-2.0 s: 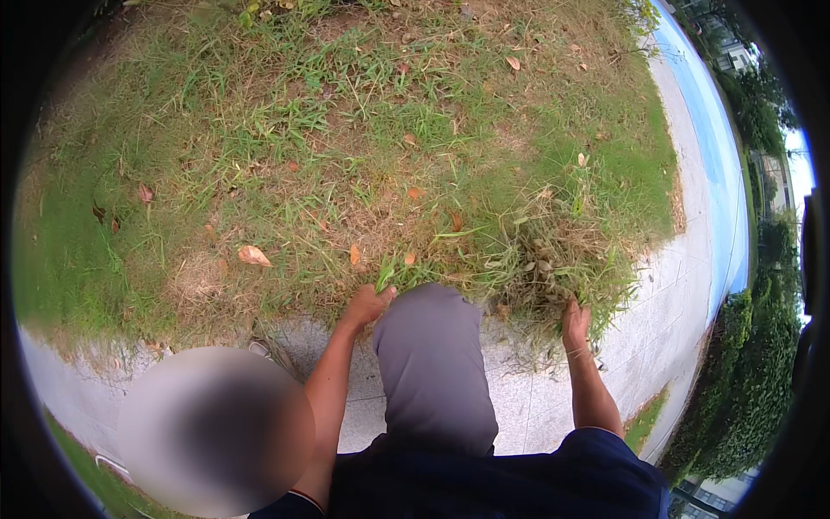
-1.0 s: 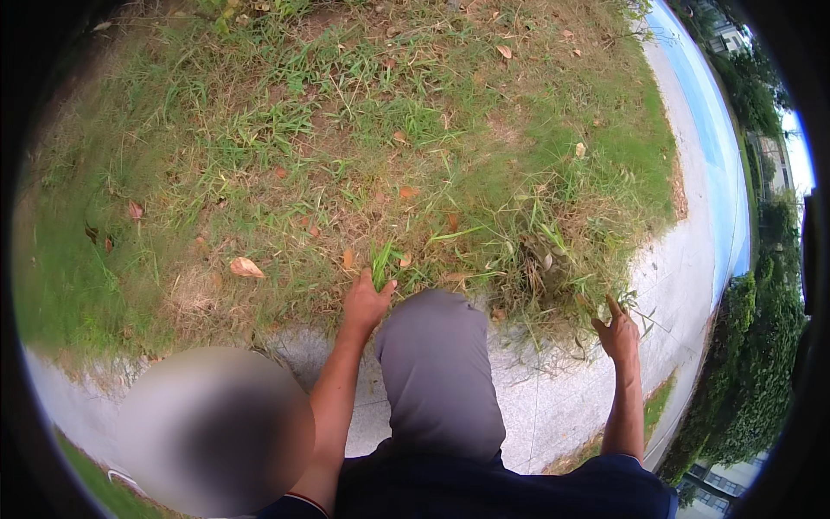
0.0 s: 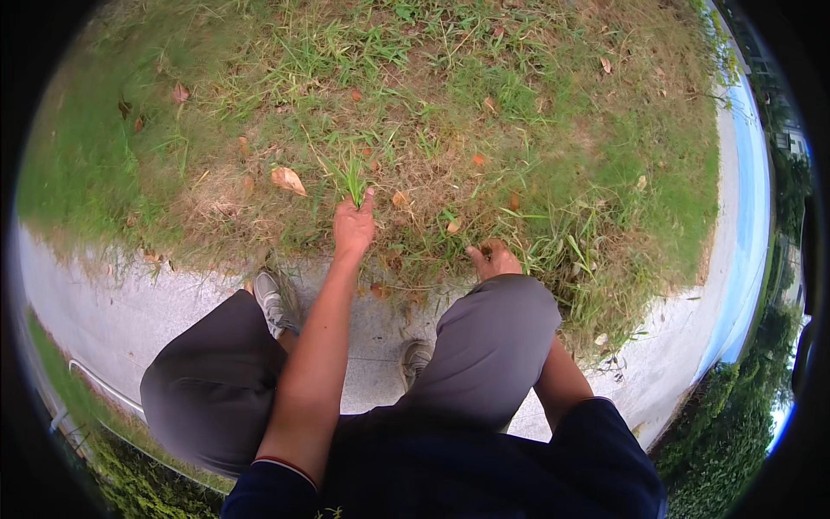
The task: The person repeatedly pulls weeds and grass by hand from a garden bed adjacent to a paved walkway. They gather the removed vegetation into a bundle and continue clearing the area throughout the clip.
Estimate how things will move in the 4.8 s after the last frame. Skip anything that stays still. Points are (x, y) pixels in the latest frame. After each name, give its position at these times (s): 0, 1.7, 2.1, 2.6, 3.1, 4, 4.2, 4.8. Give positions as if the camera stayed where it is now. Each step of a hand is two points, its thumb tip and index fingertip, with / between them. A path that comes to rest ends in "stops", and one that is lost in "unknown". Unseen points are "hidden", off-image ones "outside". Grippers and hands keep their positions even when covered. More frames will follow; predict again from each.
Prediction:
bunch of green weeds: (353, 183) (368, 218) (434, 223) (446, 250) (323, 184) (369, 241) (373, 231) (344, 236)
left hand: (372, 193)/(367, 210) (382, 231)/(379, 240) (436, 240)/(423, 239) (451, 262)/(442, 264) (342, 205)/(320, 202) (407, 251)/(397, 255) (394, 248)/(385, 254) (355, 244)/(354, 246)
right hand: (472, 251)/(487, 249) (522, 258)/(514, 274) (493, 251)/(513, 256) (516, 256)/(514, 270) (463, 204)/(484, 176) (476, 202)/(490, 173) stops

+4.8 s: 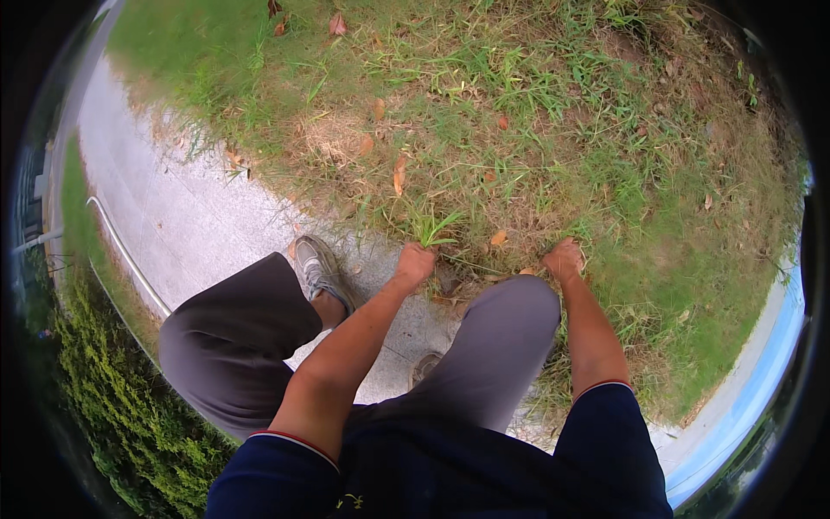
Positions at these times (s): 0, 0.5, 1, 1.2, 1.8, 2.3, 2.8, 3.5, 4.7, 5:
bunch of green weeds: (429, 232) (363, 143) (361, 177) (387, 199) (326, 153) (382, 173) (372, 199) (263, 26) (316, 87) hidden
left hand: (436, 245)/(433, 246) (343, 154)/(335, 145) (351, 198)/(345, 200) (381, 218)/(377, 224) (315, 159)/(306, 151) (376, 192)/(362, 193) (385, 213)/(388, 208) (297, 25)/(307, 35) (343, 92)/(349, 92) outside

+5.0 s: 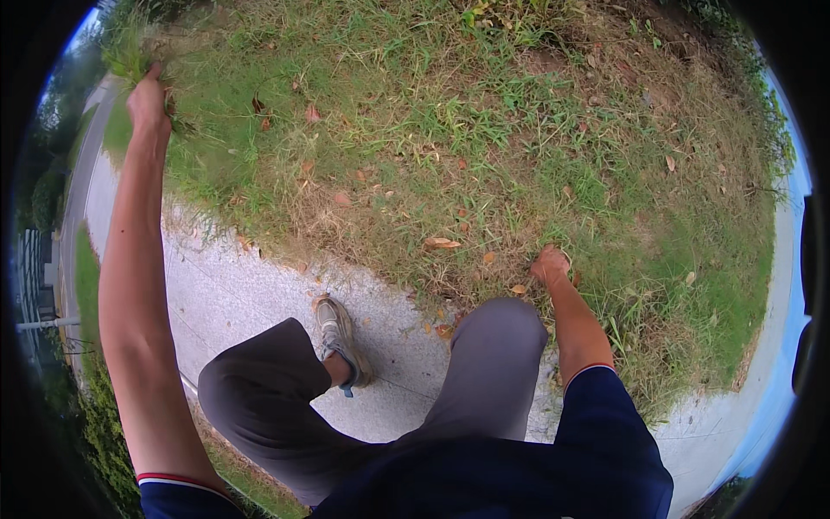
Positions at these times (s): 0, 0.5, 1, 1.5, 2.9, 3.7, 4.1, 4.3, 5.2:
bunch of green weeds: (131, 62) (139, 266) (157, 258) (173, 239) (191, 236) (360, 64) (640, 300) (651, 325) (654, 379)
large tan fallen leaf: (442, 243) (442, 243) (492, 234) (535, 226) (503, 208) (668, 286) hidden hidden hidden
left hand: (163, 70)/(166, 76) (140, 252)/(150, 255) (162, 246)/(169, 244) (173, 228)/(180, 235) (191, 227)/(195, 240) (387, 86)/(376, 102) (626, 312)/(626, 274) (628, 355)/(641, 309) (432, 253)/(424, 236)
right hand: (535, 268)/(552, 254) (446, 242)/(453, 196) (459, 235)/(461, 250) (511, 260)/(536, 253) (496, 233)/(497, 250) (640, 293)/(626, 311) (651, 301)/(632, 286) (654, 316)/(644, 312) (652, 399)/(663, 389)

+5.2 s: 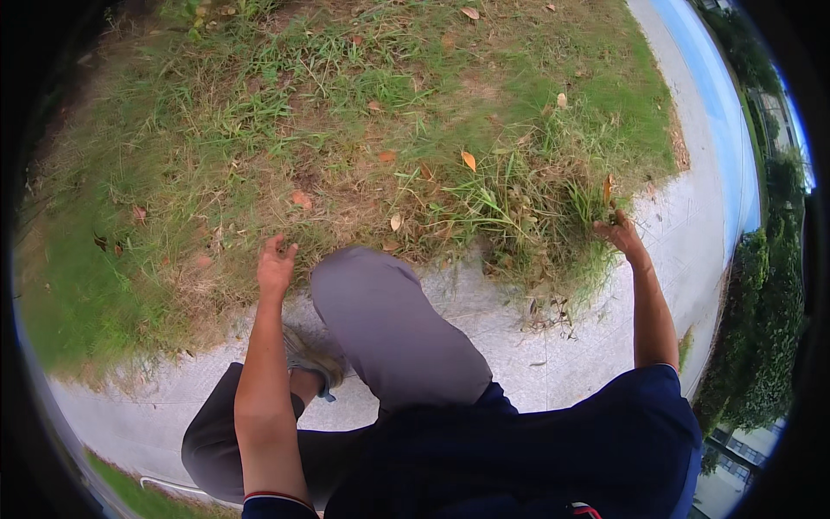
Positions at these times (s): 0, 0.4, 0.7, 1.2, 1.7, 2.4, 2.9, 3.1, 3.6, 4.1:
small handful of leaves and grass scraps: hidden hidden hidden hidden (459, 266) (462, 254) (474, 227) (463, 254) (417, 251) (464, 162)
left hand: (292, 248)/(277, 239) (309, 251)/(295, 246) (181, 177)/(179, 175) (214, 244)/(213, 242) (192, 252)/(192, 251) (192, 264)/(192, 265) (192, 260)/(192, 259) (195, 259)/(195, 259) (197, 254)/(197, 254) (163, 268)/(164, 268)
right hand: (595, 223)/(601, 206) (616, 225)/(624, 207) (540, 181)/(547, 168) (451, 225)/(456, 224) (450, 275)/(461, 264) (452, 255)/(466, 267) (456, 235)/(461, 240) (445, 259)/(457, 262) (408, 247)/(405, 252) (451, 164)/(451, 187)

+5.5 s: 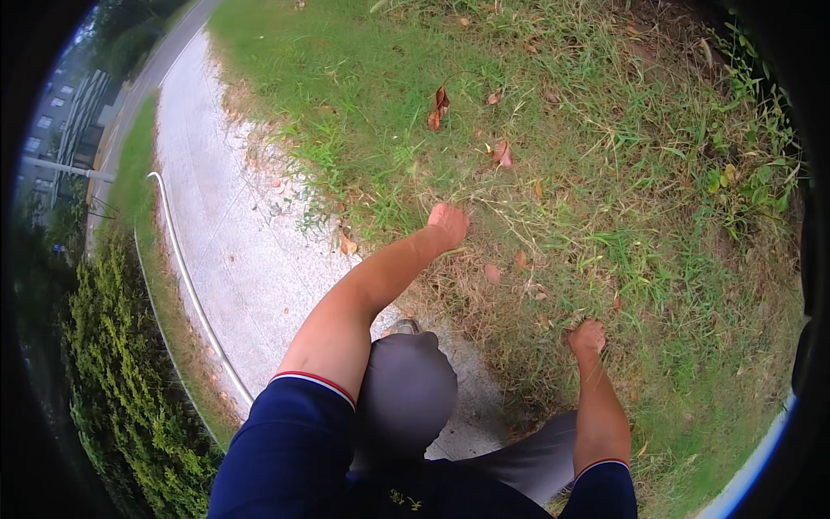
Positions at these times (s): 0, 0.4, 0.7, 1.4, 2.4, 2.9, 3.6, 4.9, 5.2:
bunch of dry grass and weeds: (486, 214) (415, 188) (362, 188) (410, 230) (389, 222) (534, 194) (368, 167) (486, 267) (418, 271)
left hand: (461, 235)/(456, 231) (391, 183)/(384, 191) (350, 190)/(342, 170) (402, 238)/(399, 241) (382, 210)/(379, 227) (527, 216)/(507, 221) (349, 168)/(342, 169) (466, 280)/(457, 277) (419, 276)/(405, 271)
right hand: (565, 339)/(591, 324) (571, 340)/(598, 322) (572, 342)/(597, 328) (577, 344)/(599, 331) (574, 341)/(593, 328) (576, 341)/(599, 324) (575, 353)/(604, 335) (575, 335)/(595, 324) (570, 337)/(594, 322)

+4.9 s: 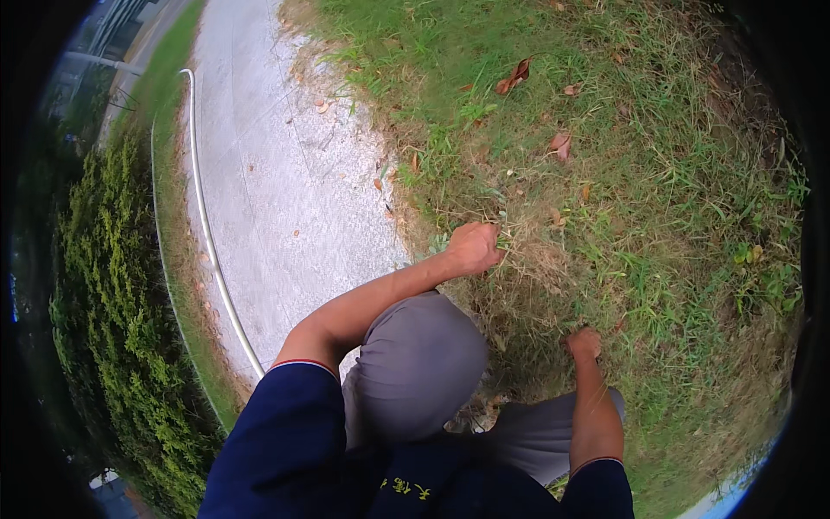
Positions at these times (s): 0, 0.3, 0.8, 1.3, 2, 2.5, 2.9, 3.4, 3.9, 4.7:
bunch of dry grass and weeds: (519, 249) (447, 230) (547, 213) (467, 155) (635, 110) (708, 362) (630, 503) outside hidden hidden
left hand: (496, 255)/(487, 249) (446, 236)/(434, 227) (526, 210)/(509, 210) (460, 172)/(450, 165) (654, 142)/(621, 140) (699, 397)/(709, 352) (707, 337)/(704, 325) (594, 227)/(590, 206) (567, 233)/(566, 219) (528, 198)/(524, 188)
right hand: (569, 338)/(589, 335) (564, 339)/(590, 333) (567, 336)/(591, 330) (567, 339)/(589, 336) (604, 288)/(598, 290) (706, 359)/(701, 347) (637, 507)/(637, 503) outside (613, 298)/(633, 284) (604, 292)/(610, 285)

